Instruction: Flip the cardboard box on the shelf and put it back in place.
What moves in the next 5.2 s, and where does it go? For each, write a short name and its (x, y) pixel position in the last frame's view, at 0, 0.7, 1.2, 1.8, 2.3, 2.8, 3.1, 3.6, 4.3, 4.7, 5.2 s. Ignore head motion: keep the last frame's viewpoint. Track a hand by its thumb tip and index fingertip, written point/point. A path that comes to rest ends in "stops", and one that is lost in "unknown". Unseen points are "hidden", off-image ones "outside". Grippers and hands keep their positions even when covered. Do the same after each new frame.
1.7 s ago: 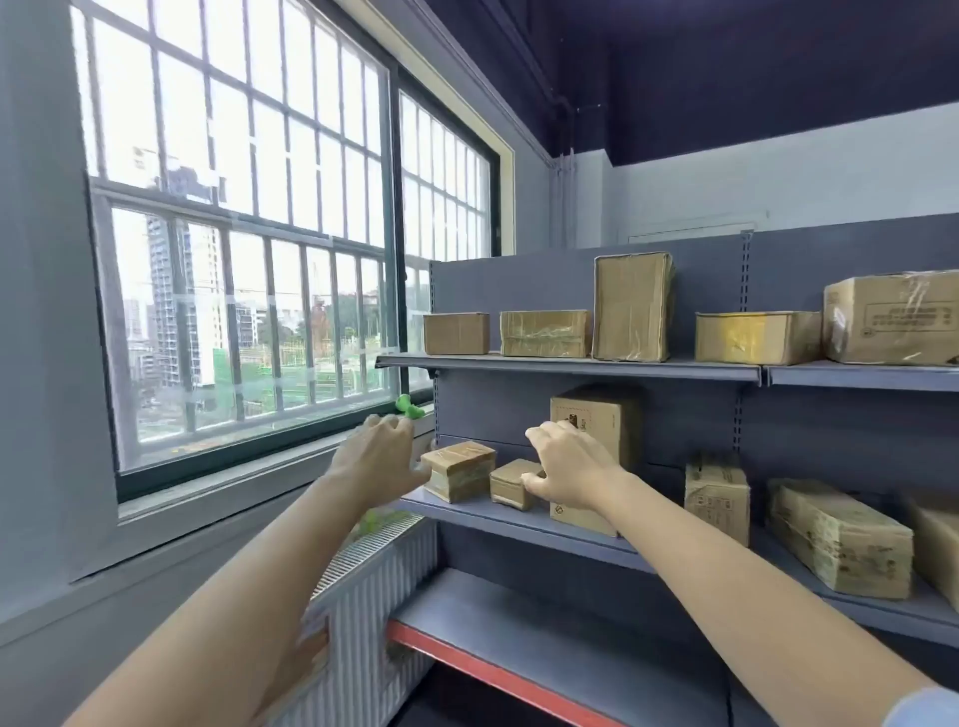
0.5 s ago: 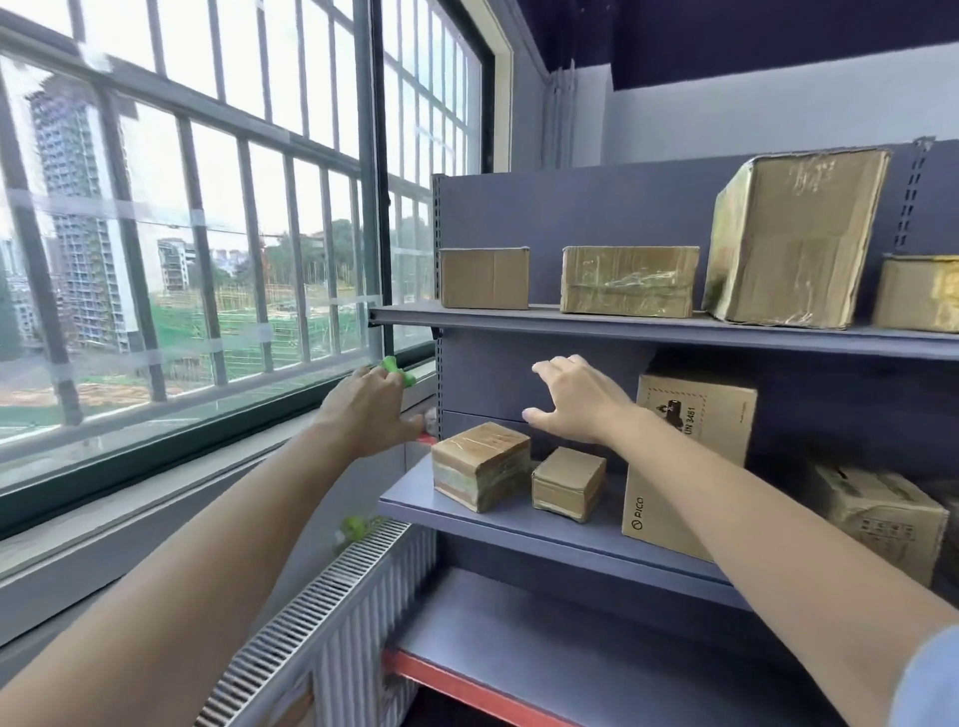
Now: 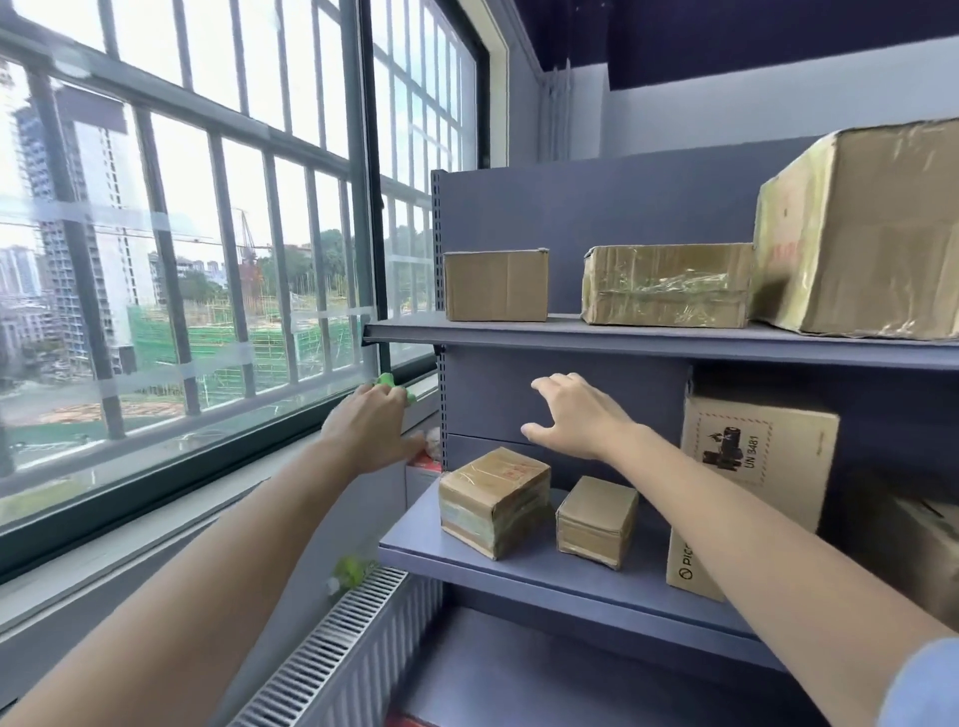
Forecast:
small brown cardboard box with white label: (496, 285) (496, 285) (496, 285) (496, 285) (496, 285) (497, 289) (497, 289) (484, 277) (470, 289) (459, 269) (452, 263)
left hand: (429, 424)/(406, 393) (444, 402)/(432, 378) (438, 407)/(432, 386) (426, 343)/(443, 325) (443, 301)/(439, 287) (462, 271)/(445, 259) (465, 273)/(449, 259) (440, 247)/(426, 248) (420, 260)/(414, 268) (424, 264)/(413, 256) (418, 266)/(399, 245)
right hand: (522, 422)/(535, 386) (505, 400)/(522, 369) (484, 409)/(503, 378) (464, 352)/(475, 324) (515, 306)/(533, 282) (530, 266)/(554, 258) (521, 268)/(545, 257) (519, 249)/(539, 251) (519, 260)/(520, 273) (503, 271)/(511, 266) (491, 281)/(513, 262)

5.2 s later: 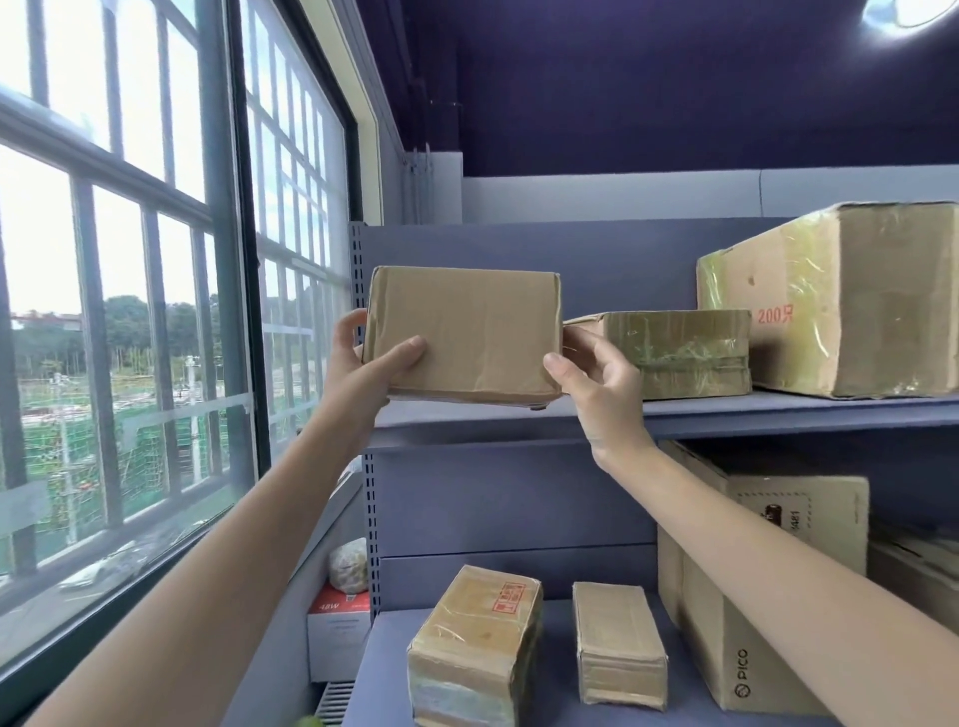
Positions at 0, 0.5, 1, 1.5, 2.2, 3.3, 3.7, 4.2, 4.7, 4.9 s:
small brown cardboard box with white label: (465, 334) (486, 338) (501, 344) (467, 372) (478, 363) (474, 400) (471, 388) (472, 379) (462, 373) (462, 371)
left hand: (427, 339)/(385, 309) (433, 341)/(408, 310) (514, 311)/(448, 274) (446, 375)/(416, 327) (450, 379)/(427, 335) (437, 397)/(416, 276) (441, 392)/(399, 319) (430, 394)/(405, 337) (425, 377)/(401, 327) (425, 377)/(404, 333)
right hand: (537, 358)/(552, 331) (534, 365)/(572, 309) (492, 382)/(553, 301) (534, 378)/(539, 371) (534, 358)/(501, 396) (536, 388)/(503, 349) (534, 329)/(524, 317) (523, 376)/(541, 322) (497, 379)/(519, 328) (493, 376)/(515, 331)

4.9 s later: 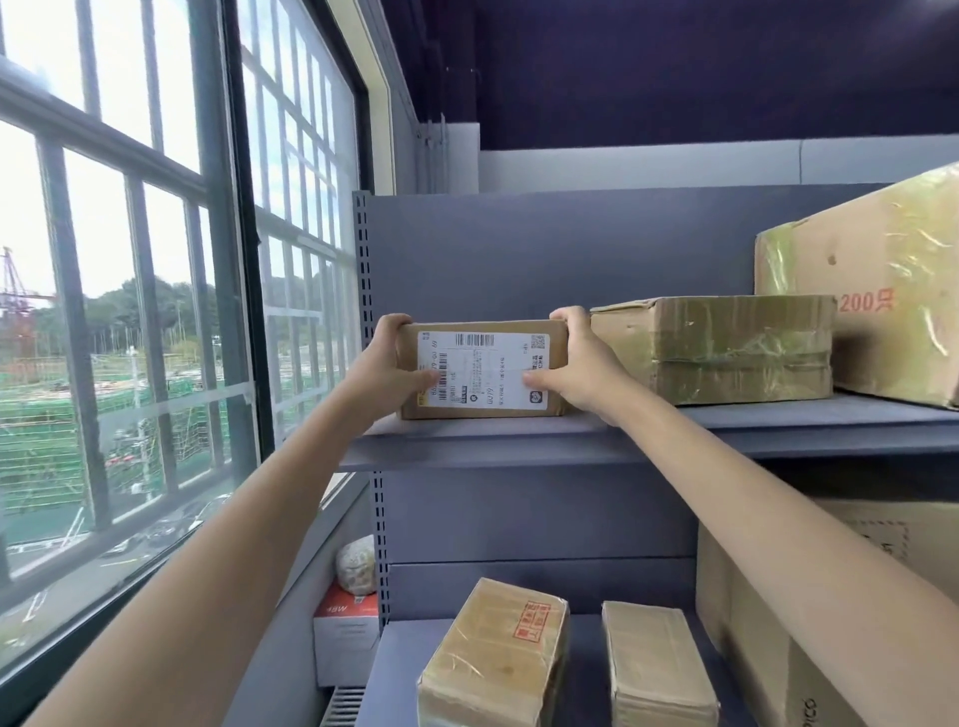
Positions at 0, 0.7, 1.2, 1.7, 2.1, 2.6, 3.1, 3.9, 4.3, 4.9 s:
small brown cardboard box with white label: (482, 369) (462, 368) stops
flat taped cardboard box with red-marked label: (716, 349) (716, 349) (716, 349) (736, 350) (741, 320) (824, 287) (794, 323) (863, 232) (811, 271) (819, 269)
left hand: (438, 374)/(414, 322) (434, 353)/(406, 287) (615, 330)/(595, 279) (684, 365)/(647, 353) (693, 335)/(656, 312) (765, 265)/(733, 212) (751, 254)/(698, 240) (842, 328)/(722, 269) (723, 329)/(719, 291) (734, 258)/(742, 202)
right hand: (520, 374)/(547, 320) (550, 354)/(579, 299) (778, 332)/(792, 302) (794, 362)/(812, 355) (827, 325)/(854, 280) outside (918, 291)/outside outside/(952, 312) (879, 352)/(887, 305) (953, 267)/outside

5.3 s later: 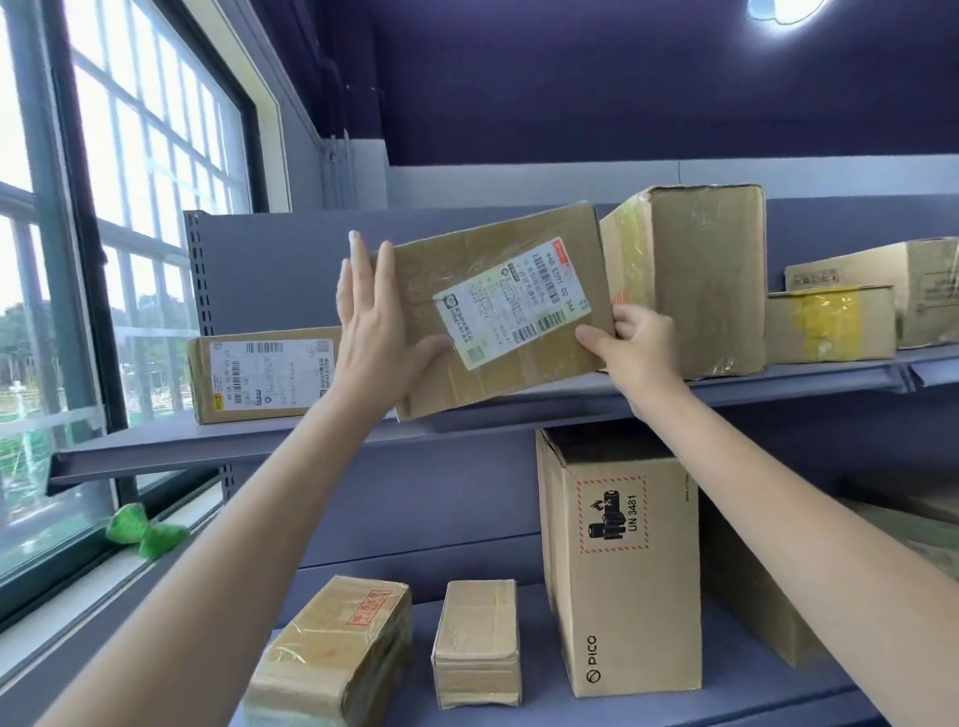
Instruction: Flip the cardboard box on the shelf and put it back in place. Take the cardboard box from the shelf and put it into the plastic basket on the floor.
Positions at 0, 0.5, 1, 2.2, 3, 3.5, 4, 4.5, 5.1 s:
flat taped cardboard box with red-marked label: (498, 310) (476, 329) (470, 331) (462, 331) stops
large cardboard box with yellow-green tape and handwriting: (686, 280) (686, 280) (686, 280) (686, 280) (686, 280) (699, 287) (762, 280) (814, 288) (893, 232)
left hand: (450, 335)/(385, 241) (453, 374)/(396, 289) (449, 373)/(403, 299) (545, 363)/(528, 311) (693, 341)/(653, 289) (678, 332)/(668, 292) (759, 319)/(738, 296) (768, 241)/(792, 316) (891, 311)/(842, 293)
right hand: (577, 328)/(582, 318) (536, 364)/(574, 286) (524, 363)/(555, 289) (667, 361)/(685, 306) (778, 342)/(779, 305) (747, 319)/(742, 297) (814, 341)/(805, 302) (921, 284)/(839, 345) outside/(947, 303)

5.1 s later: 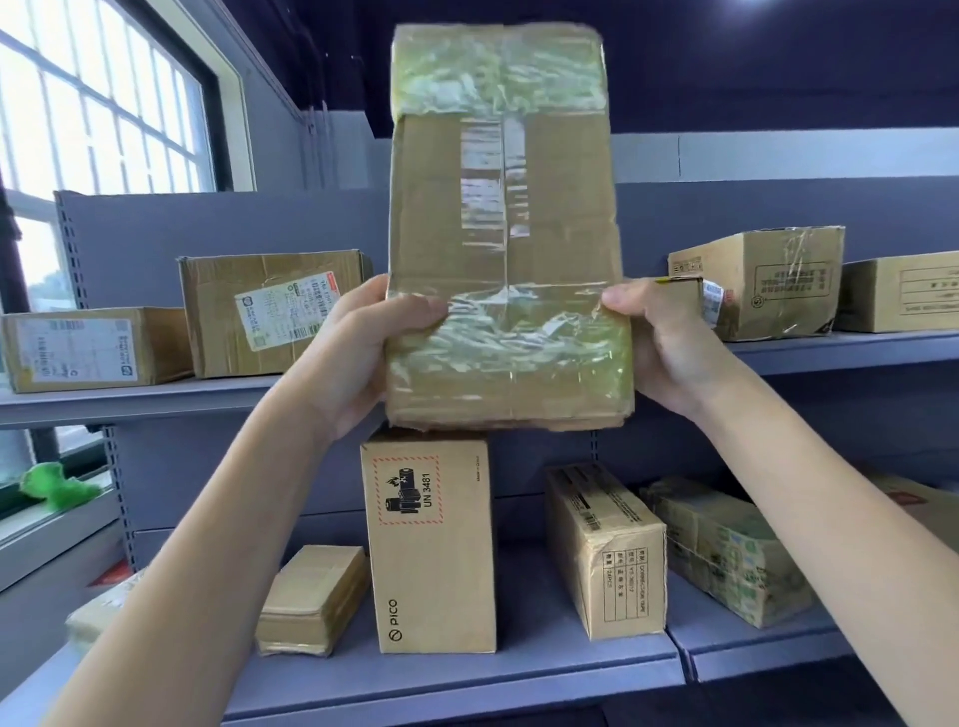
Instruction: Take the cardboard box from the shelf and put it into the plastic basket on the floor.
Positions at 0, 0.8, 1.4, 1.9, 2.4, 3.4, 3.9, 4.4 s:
large cardboard box with yellow-green tape and handwriting: (506, 232) (460, 268) (498, 295) (511, 312) (480, 321) (722, 641) outside outside
left hand: (441, 311)/(457, 291) (350, 315)/(362, 329) (383, 334)/(366, 303) (454, 307)/(446, 295) (382, 316)/(386, 316) (605, 671)/(593, 639) outside outside
right hand: (598, 309)/(554, 302) (523, 300)/(543, 264) (597, 322)/(605, 335) (600, 300)/(637, 293) (582, 330)/(595, 291) (880, 677)/(882, 630) outside outside

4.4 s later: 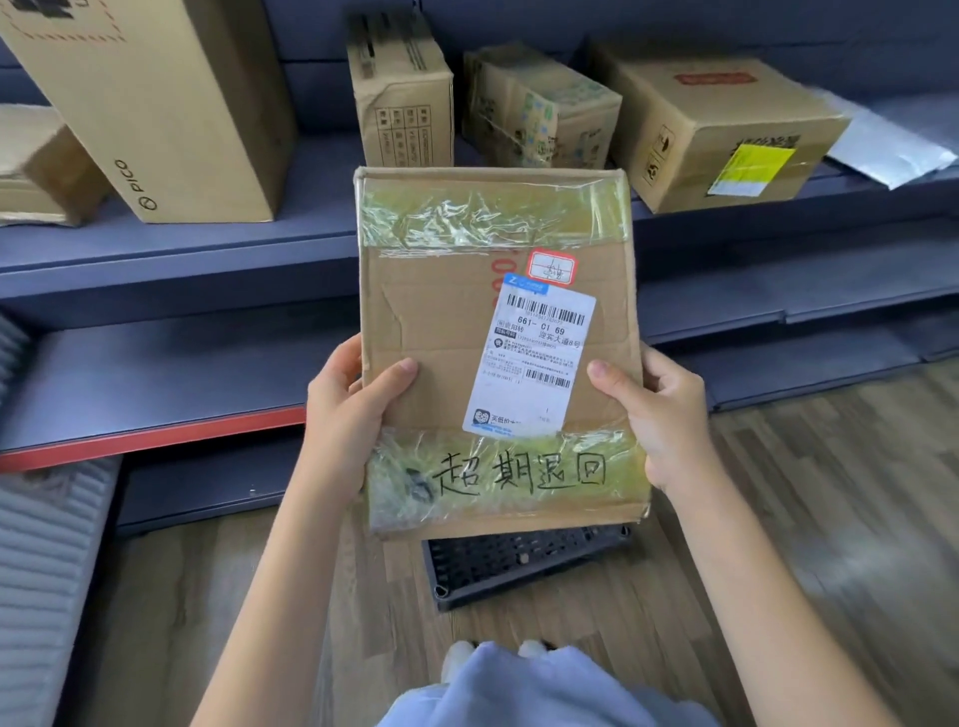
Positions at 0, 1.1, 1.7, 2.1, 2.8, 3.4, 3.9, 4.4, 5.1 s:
large cardboard box with yellow-green tape and handwriting: (501, 349) (523, 413) (503, 467) (491, 489) (478, 507) (472, 514) stops
left hand: (409, 361)/(399, 331) (484, 448)/(462, 423) (476, 497)/(453, 478) (467, 514)/(441, 497) (461, 532)/(439, 513) (463, 541)/(446, 524) (473, 540)/(458, 520) (482, 488)/(467, 464) (483, 354)/(464, 307)
right hand: (586, 366)/(596, 337) (573, 419)/(577, 407) (539, 472)/(539, 460) (526, 495)/(524, 485) (509, 513)/(507, 504) (503, 524)/(503, 513) (499, 520)/(504, 502) (510, 477)/(507, 456) (539, 338)/(536, 288)

